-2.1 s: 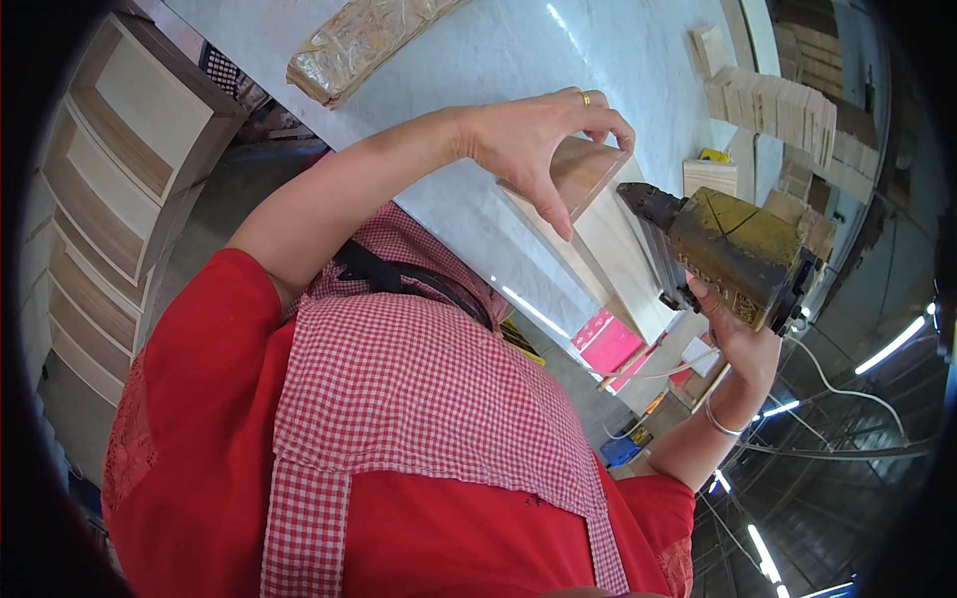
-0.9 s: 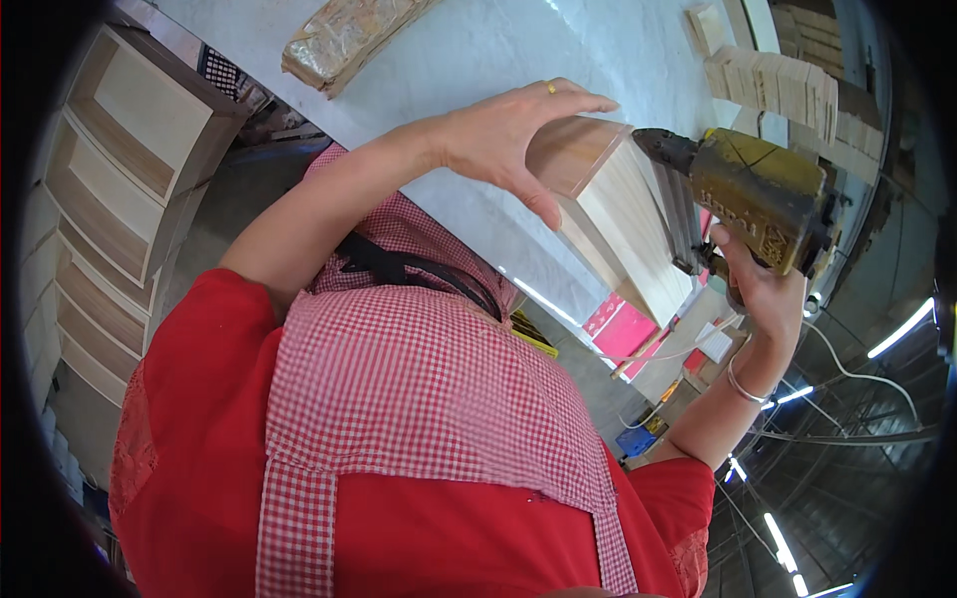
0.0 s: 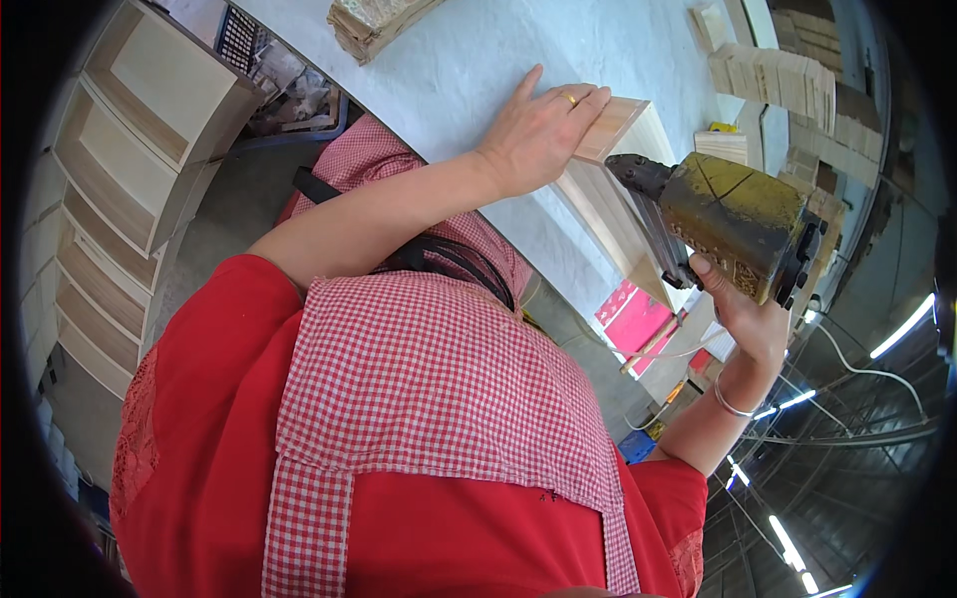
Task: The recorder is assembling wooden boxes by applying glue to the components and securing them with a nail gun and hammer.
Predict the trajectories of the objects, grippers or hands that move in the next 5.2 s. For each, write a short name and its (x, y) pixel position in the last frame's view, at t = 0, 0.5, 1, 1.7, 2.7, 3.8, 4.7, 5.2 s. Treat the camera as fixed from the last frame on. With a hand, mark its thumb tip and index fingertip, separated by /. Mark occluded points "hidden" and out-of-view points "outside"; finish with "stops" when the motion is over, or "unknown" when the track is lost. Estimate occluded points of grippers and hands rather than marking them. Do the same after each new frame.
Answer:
rectangular wooden box frame: (622, 194) (618, 194) (603, 152) (599, 138) (582, 153) (603, 156) (602, 153) (603, 143)
yellow and black nail gun: (728, 221) (727, 221) (704, 322) (653, 292) (659, 314) stops
white glue bottle with red nozzle: hidden hidden (694, 223) (694, 223) (694, 223) (723, 248) (685, 214) (623, 178)
left hand: (569, 132)/(601, 90) (569, 131)/(599, 91) (537, 55)/(515, 48) (528, 1)/(477, 25) (569, 4)/(520, 12) (560, 45)/(559, 26) (512, 93)/(514, 36) (491, 121)/(507, 72)
right hand: (689, 264)/(714, 232) (696, 265)/(720, 234) (682, 330)/(703, 327) (641, 299)/(652, 292) (688, 240)/(649, 218) (723, 260)/(717, 266) (700, 226)/(718, 211) (616, 188)/(665, 166)

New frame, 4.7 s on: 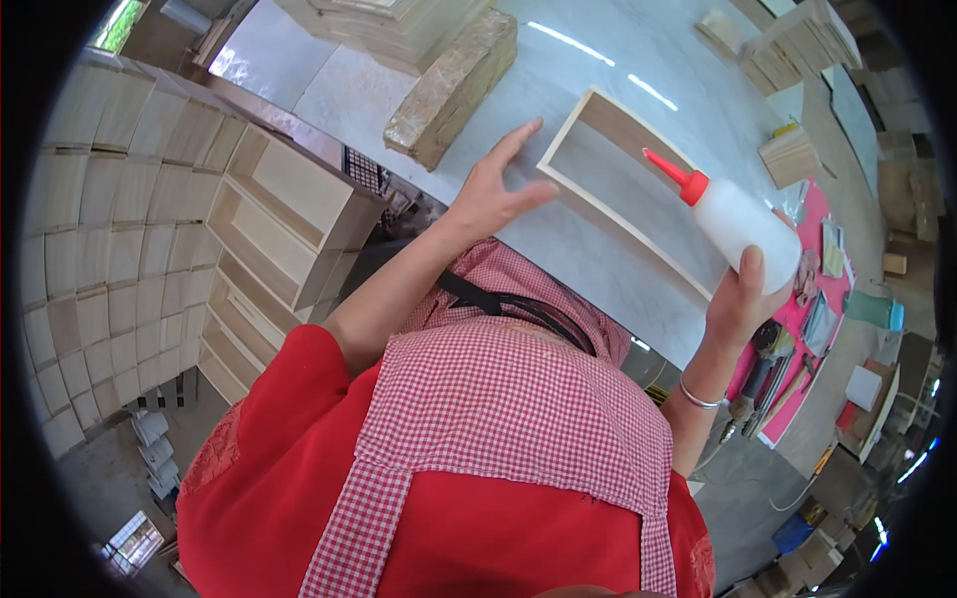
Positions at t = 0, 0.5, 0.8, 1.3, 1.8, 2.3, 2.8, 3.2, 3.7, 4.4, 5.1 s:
white glue bottle with red nozzle: (740, 229) (651, 209) (648, 203) (666, 163) (687, 141) (744, 207) (790, 280) (801, 313) (790, 348) (700, 279) (688, 254)
left hand: (547, 169)/(540, 123) (549, 198)/(547, 154) (548, 197)/(548, 153) unknown
right hand: (748, 232)/(776, 213) (643, 220)/(691, 184) (638, 213)/(687, 177) (657, 167)/(704, 149) (680, 137)/(723, 132) (742, 204)/(778, 203) (792, 277)/(814, 282) (802, 308)/(820, 316) (791, 343)/(814, 349) (708, 283)/(737, 274) (689, 246)/(726, 240)

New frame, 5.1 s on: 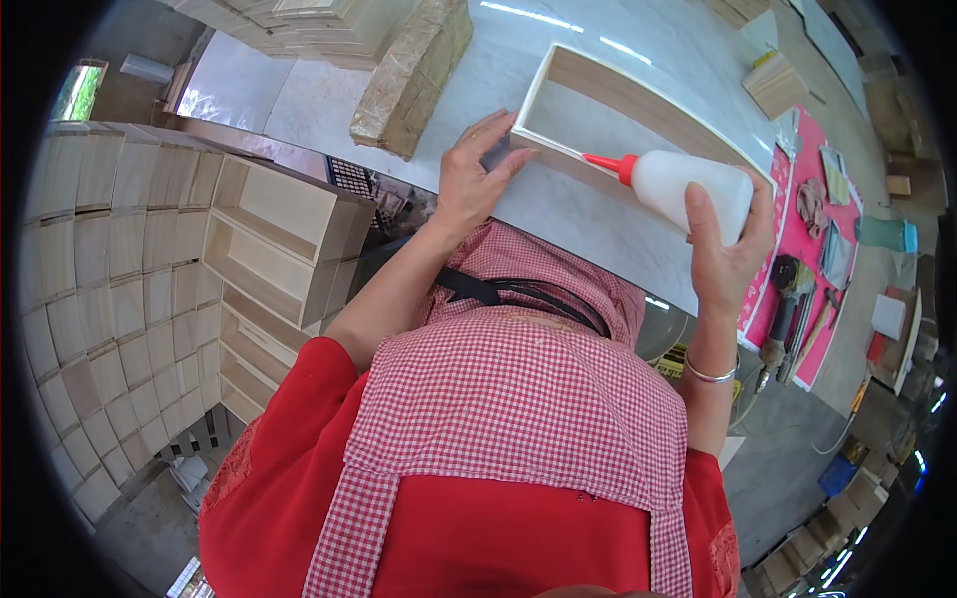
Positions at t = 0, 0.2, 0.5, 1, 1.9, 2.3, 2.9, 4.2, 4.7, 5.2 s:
rectangular wooden box frame: (636, 139) (640, 140) (638, 146) (636, 150) (625, 164) stops
white glue bottle with red nozzle: (688, 194) (723, 225) (767, 277) (798, 323) (812, 203) (786, 185) stops
thin plywood panel: hidden hidden hidden hidden hidden hidden (674, 438) (638, 137) (627, 131) (642, 142)
left hand: (526, 154)/(514, 113) (522, 154)/(511, 114) (513, 151)/(500, 115) (499, 147)/(489, 117) (482, 155)/(478, 130) (469, 153)/(470, 134) (471, 128)/(468, 123) (508, 157)/(500, 125) (515, 147)/(505, 127) (505, 140)/(496, 126)
right hand: (687, 186)/(725, 174) (724, 220)/(755, 209) (771, 271)/(797, 266) (804, 318)/(818, 319) (806, 198)/(822, 215) (802, 199)/(810, 213) (750, 425)/(749, 447) (692, 228)/(693, 116) (679, 203)/(669, 108) (659, 196)/(657, 112)

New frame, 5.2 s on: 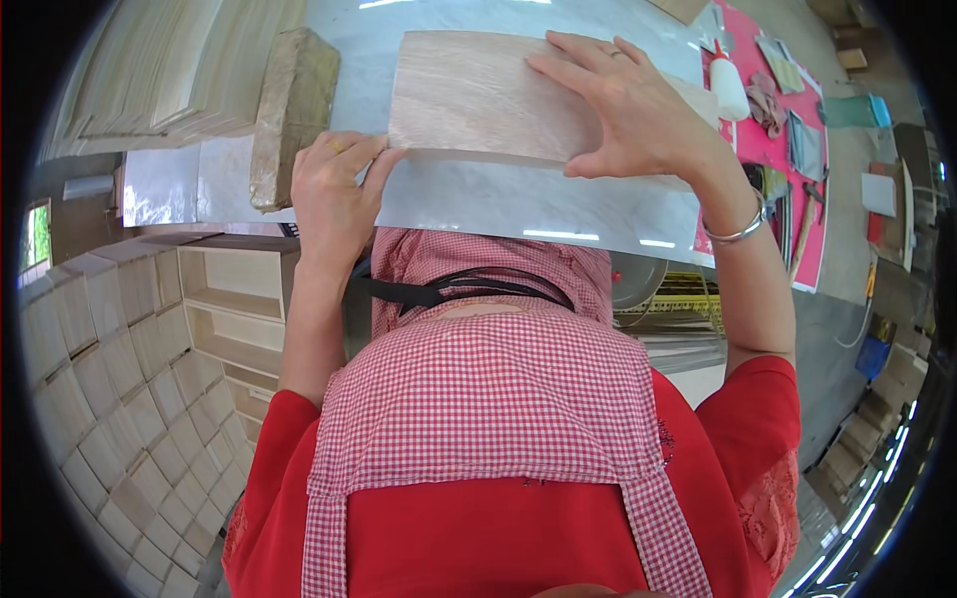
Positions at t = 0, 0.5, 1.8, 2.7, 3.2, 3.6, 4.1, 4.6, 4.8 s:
rectangular wooden box frame: (531, 127) (531, 127) (531, 127) (533, 127) (537, 123) (539, 125) (538, 125) (554, 120) (575, 120)
yellow and black nail gun: (766, 191) (766, 191) (766, 191) (764, 195) (802, 224) (785, 230) (783, 220) (768, 205) (751, 198)
thin plywood panel: (538, 100) (551, 104) (566, 113) (551, 105) (543, 101) (545, 102) (545, 103) (544, 100) (562, 103)
left hand: (397, 152)/(383, 142) (390, 154)/(379, 144) (386, 159)/(363, 141) (660, 176)/(664, 110) (663, 176)/(669, 112) (666, 178)/(676, 116) (667, 177)/(677, 115) (442, 154)/(425, 68) (486, 150)/(477, 66)
right hand: (580, 149)/(545, 62) (599, 126)/(604, 56) (698, 196)/(703, 197) (754, 217)/(775, 204) (773, 250)/(782, 253) (753, 268)/(770, 254) (761, 252)/(769, 252) (742, 247)/(758, 228) (723, 251)/(737, 225)

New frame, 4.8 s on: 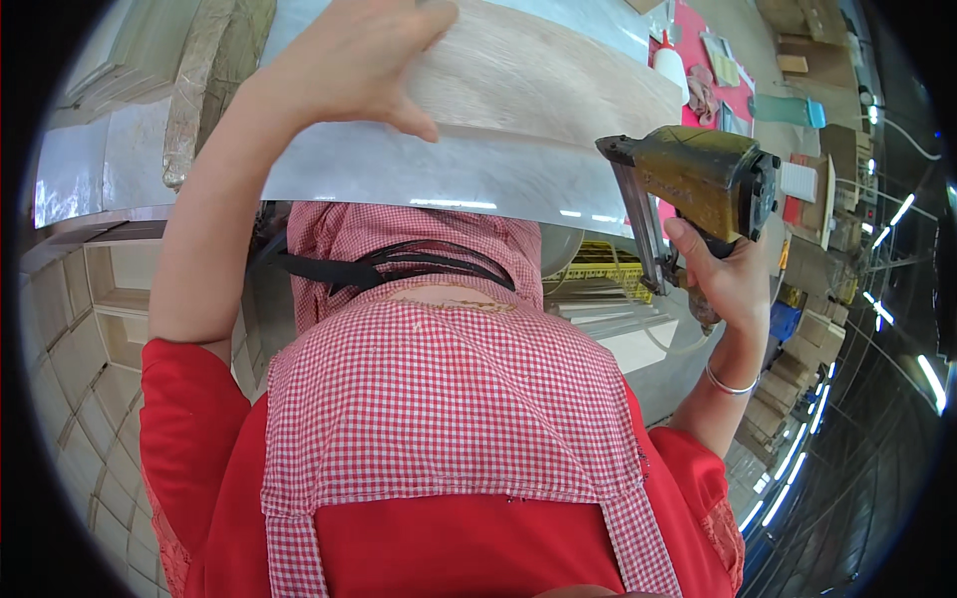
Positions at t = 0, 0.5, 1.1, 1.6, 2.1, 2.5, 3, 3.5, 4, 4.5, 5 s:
rectangular wooden box frame: (516, 90) (529, 90) (523, 90) (513, 58) (509, 56) (466, 61) (498, 44) (489, 63) (500, 79) (509, 83) (509, 84)
yellow and black nail gun: (700, 182) (693, 182) (695, 170) (568, 117) (569, 102) (622, 147) (698, 218) (674, 212) (677, 209) (692, 193) (694, 190)
thin plywood panel: (523, 72) (535, 73) (529, 70) (521, 43) (517, 42) (480, 41) (524, 29) (515, 51) (521, 68) (527, 73) (527, 77)
left hand: (432, 114)/(438, 23) (443, 119)/(447, 27) (421, 109)/(433, 21) (418, 114)/(430, 31) (417, 100)/(425, 29) (385, 157)/(355, 52) (434, 17)/outside outside outside stops
right hand: (668, 228)/(681, 204) (663, 221)/(673, 209) (658, 208)/(669, 204) (544, 184)/(563, 161) (534, 196)/(548, 158) (593, 203)/(610, 156) (666, 254)/(680, 233) (648, 252)/(664, 223) (651, 249)/(667, 219) (666, 232)/(681, 198) (667, 230)/(674, 219)

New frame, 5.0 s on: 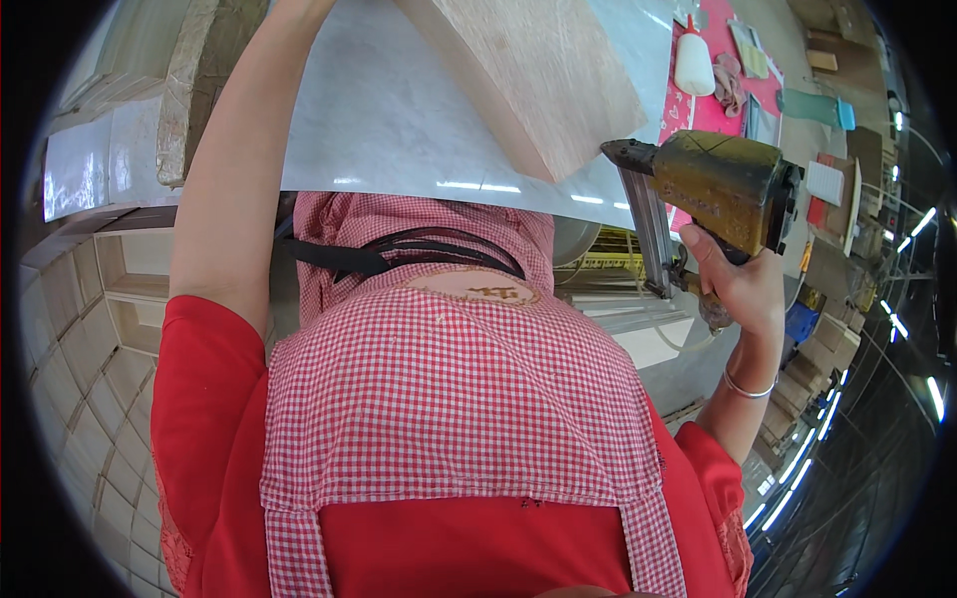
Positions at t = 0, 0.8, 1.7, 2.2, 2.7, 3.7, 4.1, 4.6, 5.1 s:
rectangular wooden box frame: (520, 67) (519, 82) (522, 80) (543, 83) (563, 87) (531, 77) (528, 77) (513, 70) (508, 69)
yellow and black nail gun: (715, 188) (760, 196) (748, 212) (719, 195) (720, 195) (619, 195) (624, 215) (624, 122) (605, 73)
thin plywood panel: (540, 60) (520, 69) (524, 68) (544, 71) (564, 76) (545, 65) (542, 66) (529, 48) (520, 38)
left hand: outside (376, 122)/(336, 93) (448, 121)/(458, 48) unknown
right hand: (683, 230)/(692, 218) (728, 219)/(735, 220) (719, 231)/(724, 233) (681, 236)/(696, 215) (683, 228)/(691, 224) (564, 261)/(592, 226) (559, 268)/(586, 238) (566, 207)/(601, 174) (551, 162)/(587, 123)

